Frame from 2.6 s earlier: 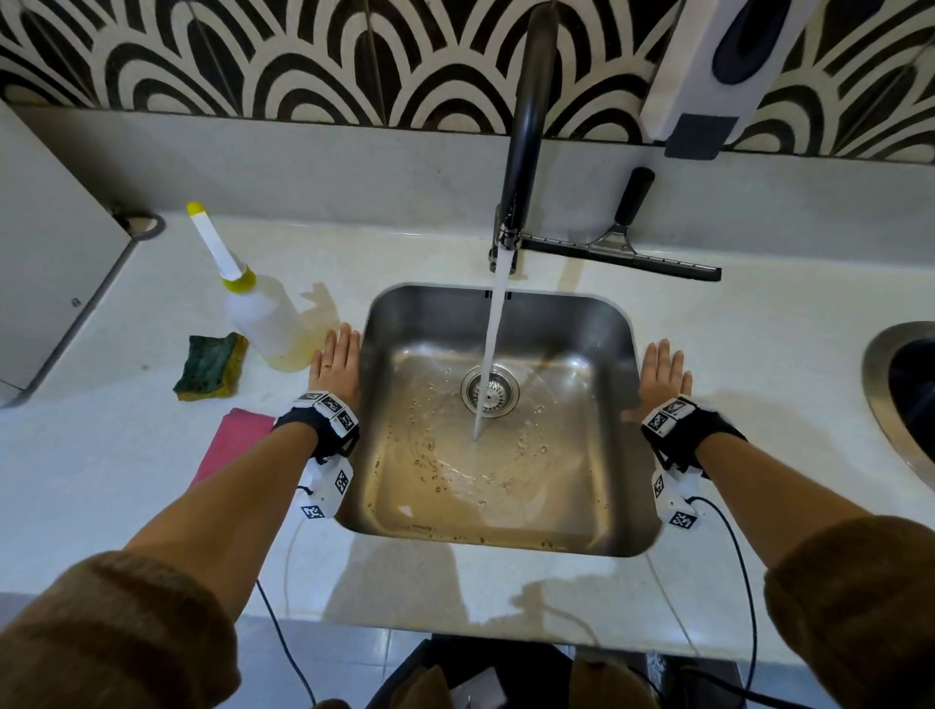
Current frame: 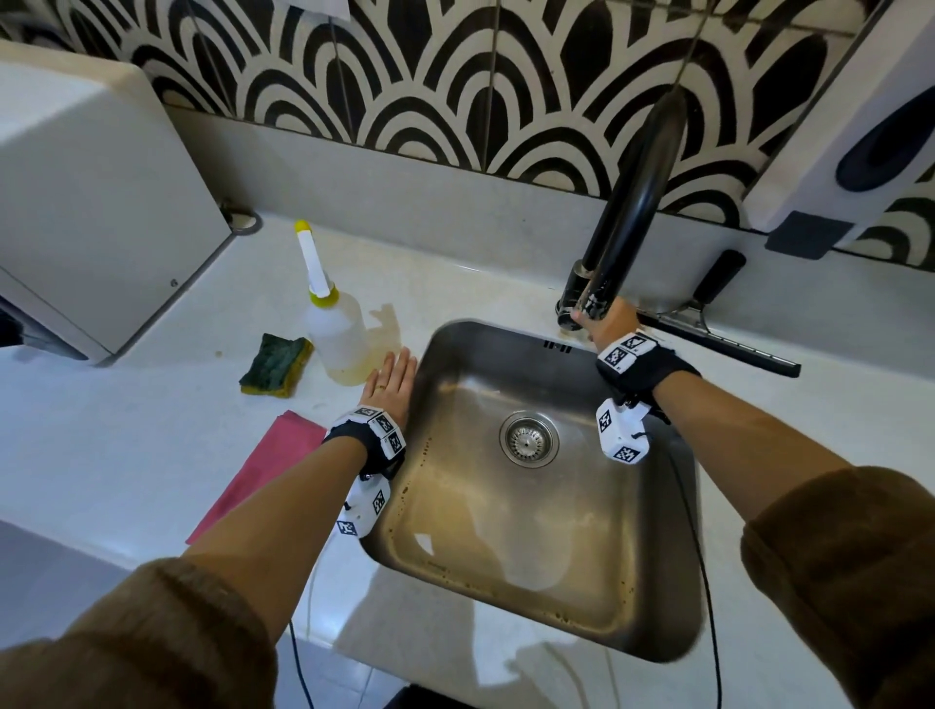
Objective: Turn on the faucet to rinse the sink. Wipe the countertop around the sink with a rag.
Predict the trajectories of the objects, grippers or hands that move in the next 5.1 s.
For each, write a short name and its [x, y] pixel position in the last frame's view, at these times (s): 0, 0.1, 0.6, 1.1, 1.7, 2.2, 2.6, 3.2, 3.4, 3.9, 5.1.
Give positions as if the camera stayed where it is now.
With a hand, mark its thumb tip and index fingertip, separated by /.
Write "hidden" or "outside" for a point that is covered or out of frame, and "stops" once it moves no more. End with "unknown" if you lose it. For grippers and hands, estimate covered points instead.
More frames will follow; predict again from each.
red cloth rag: [263, 468] [263, 468] [263, 468] [268, 490] [273, 487] [279, 493] [371, 384] [324, 402] [305, 418] [276, 498] [339, 592]
left hand: [398, 403]/[409, 355] [402, 405]/[410, 355] [346, 428]/[354, 410] [203, 472]/[215, 434] [194, 495]/[220, 441] [214, 460]/[239, 435] [248, 437]/[270, 400] [251, 441]/[270, 400] [256, 439]/[272, 399] [246, 443]/[266, 402] [235, 521]/[245, 474]
right hand: [573, 315]/[581, 307] [563, 327]/[571, 322] [464, 415]/[463, 404] [293, 490]/[315, 453] [239, 523]/[269, 459] [299, 492]/[292, 482] [377, 376]/[388, 350] [302, 421]/[313, 384] [284, 445]/[291, 402] [236, 540]/[270, 480] [310, 616]/[333, 553]

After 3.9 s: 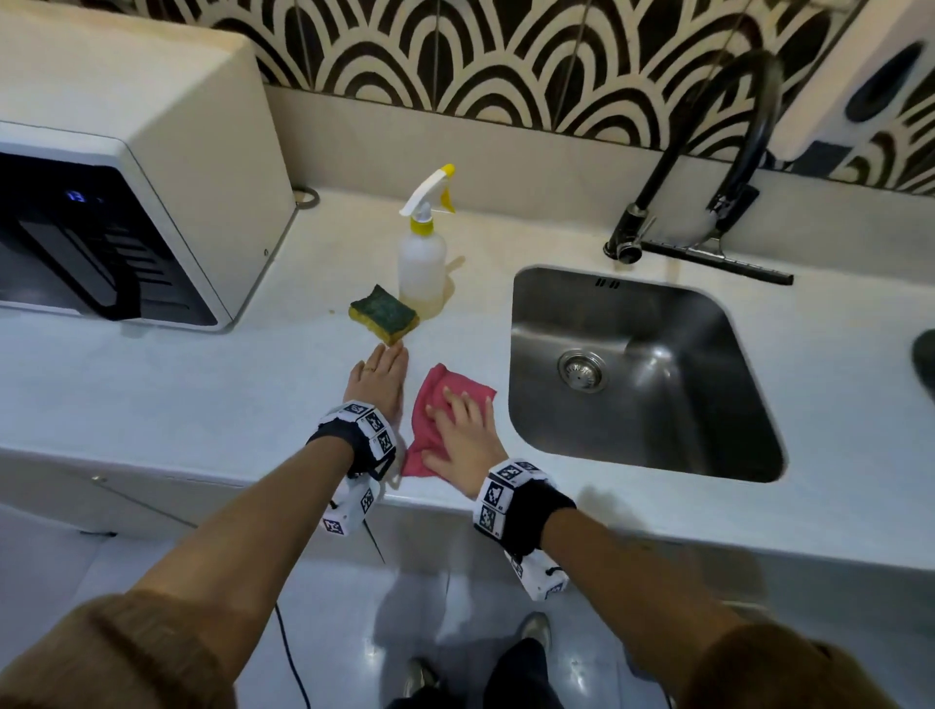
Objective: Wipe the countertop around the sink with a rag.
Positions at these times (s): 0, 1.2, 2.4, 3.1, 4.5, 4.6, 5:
red cloth rag: [446, 417] [515, 461] [664, 506] [760, 509] [788, 428] [787, 418] [772, 377]
left hand: [395, 381]/[401, 344] [415, 440]/[407, 403] [615, 479]/[603, 443] [613, 481]/[601, 445] [622, 398]/[620, 358] [627, 380]/[625, 341] [616, 326]/[606, 279]
right hand: [422, 455]/[430, 406] [510, 499]/[511, 449] [656, 502]/[646, 456] [759, 516]/[743, 470] [791, 422]/[781, 392] [790, 409]/[777, 380] [769, 366]/[762, 339]

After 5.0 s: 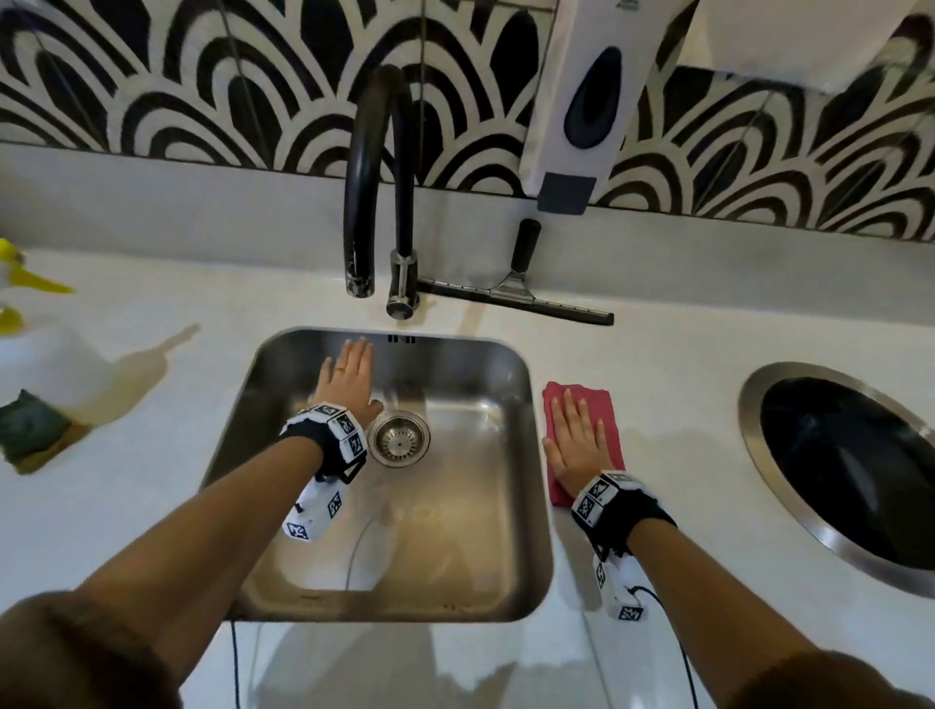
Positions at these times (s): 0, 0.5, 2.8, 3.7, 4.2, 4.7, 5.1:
red cloth rag: [583, 439] [569, 390] [421, 342] [295, 329] [253, 357] [208, 430] [184, 477]
left hand: [380, 400]/[366, 342] [369, 370]/[358, 319] [307, 339]/[300, 301] [247, 331]/[248, 310] [215, 358]/[208, 336] [116, 484]/[105, 443] [109, 513]/[96, 470]
right hand: [550, 440]/[556, 400] [538, 387]/[546, 355] [397, 332]/[416, 322] [262, 332]/[263, 308] [221, 383]/[214, 352] [187, 473]/[170, 435] [162, 523]/[140, 486]

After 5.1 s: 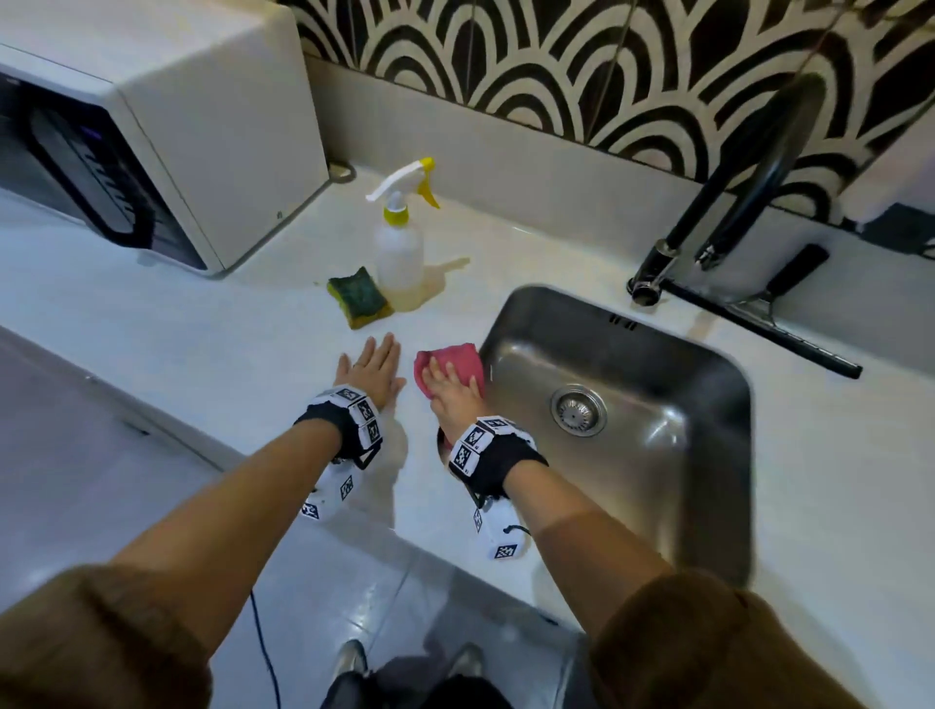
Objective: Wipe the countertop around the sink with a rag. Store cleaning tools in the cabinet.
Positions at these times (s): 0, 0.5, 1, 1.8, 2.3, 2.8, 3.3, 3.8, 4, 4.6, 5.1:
red cloth rag: [450, 371] [438, 396] [383, 392] [372, 390] [368, 405] stops
wooden cabinet door: hidden hidden hidden hidden [657, 662] [657, 662] [657, 662] [678, 690] [673, 700] outside outside
left hand: [399, 377]/[394, 343] [378, 374]/[392, 347] [355, 355]/[363, 348] [354, 389]/[371, 363] [401, 481]/[419, 464] [438, 691]/[488, 669] [535, 684]/[568, 615] outside/[566, 639] outside/[561, 690] [583, 680]/[624, 621] outside/[623, 623]
right hand: [437, 398]/[424, 365] [408, 413]/[415, 376] [333, 394]/[357, 361] [344, 419]/[364, 382] [398, 533]/[408, 489] outside/[517, 657] [562, 697]/[585, 626] [561, 702]/[581, 642] outside/[568, 706] outside outside

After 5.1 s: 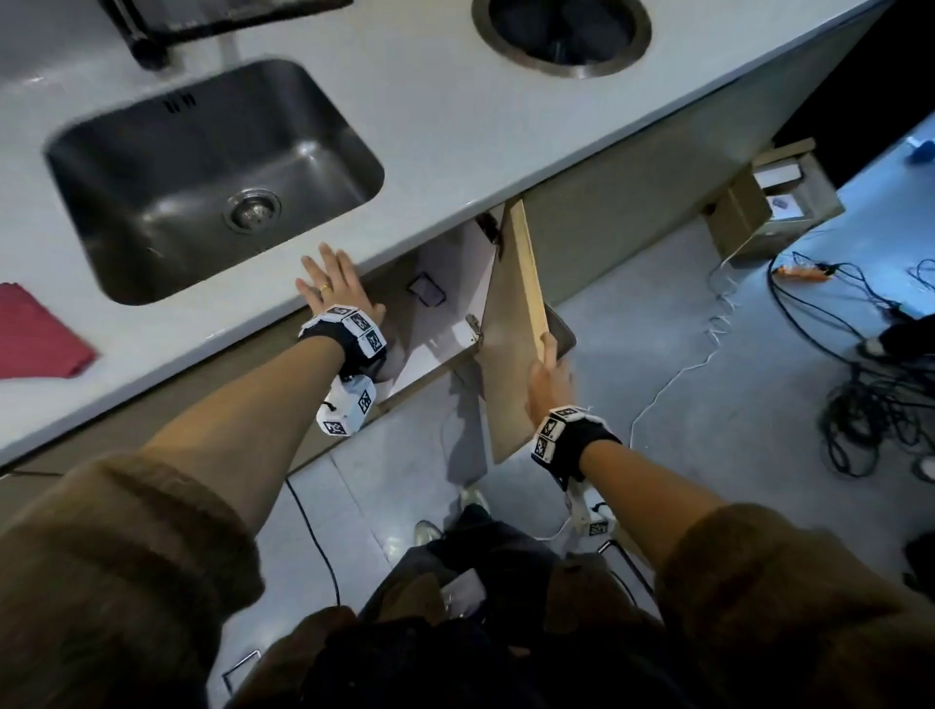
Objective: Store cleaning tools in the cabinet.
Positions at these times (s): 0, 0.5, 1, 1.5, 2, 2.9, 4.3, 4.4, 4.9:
red cloth rag: [32, 336] [32, 336] [32, 336] [32, 336] [32, 336] [32, 336] outside outside outside
wooden cabinet door: [514, 322] [551, 322] [608, 273] stops
left hand: [382, 311]/[338, 255] [389, 313]/[337, 256] [341, 285]/[326, 249] [45, 324]/[8, 308] outside outside outside outside outside
right hand: [540, 373]/[536, 356] [635, 352]/[635, 330] [517, 222]/[534, 184] [145, 226]/[129, 171] outside [5, 321]/outside outside outside outside

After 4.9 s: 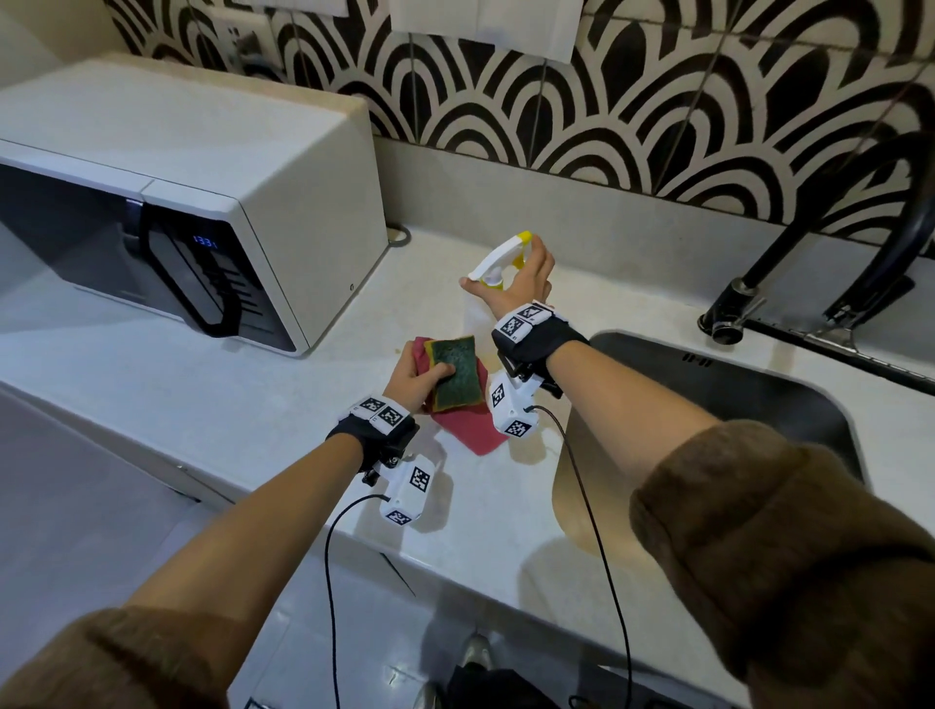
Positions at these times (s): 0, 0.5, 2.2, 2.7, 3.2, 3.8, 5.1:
red cloth rag: [460, 406] [470, 406] outside [663, 693] [666, 668] [665, 673] outside
green and yellow sponge: [454, 373] [466, 370] outside [684, 675] [675, 636] [664, 636] hidden
white spray bottle with yellow nozzle: [485, 300] [508, 317] hidden [716, 703] [715, 654] [711, 660] hidden
left hand: [451, 364]/[437, 352] [463, 364]/[446, 352] outside [681, 664]/[674, 657] [667, 624]/[659, 605] [666, 631]/[661, 604] outside
right hand: [459, 282]/[526, 243] [493, 283]/[542, 245] unknown

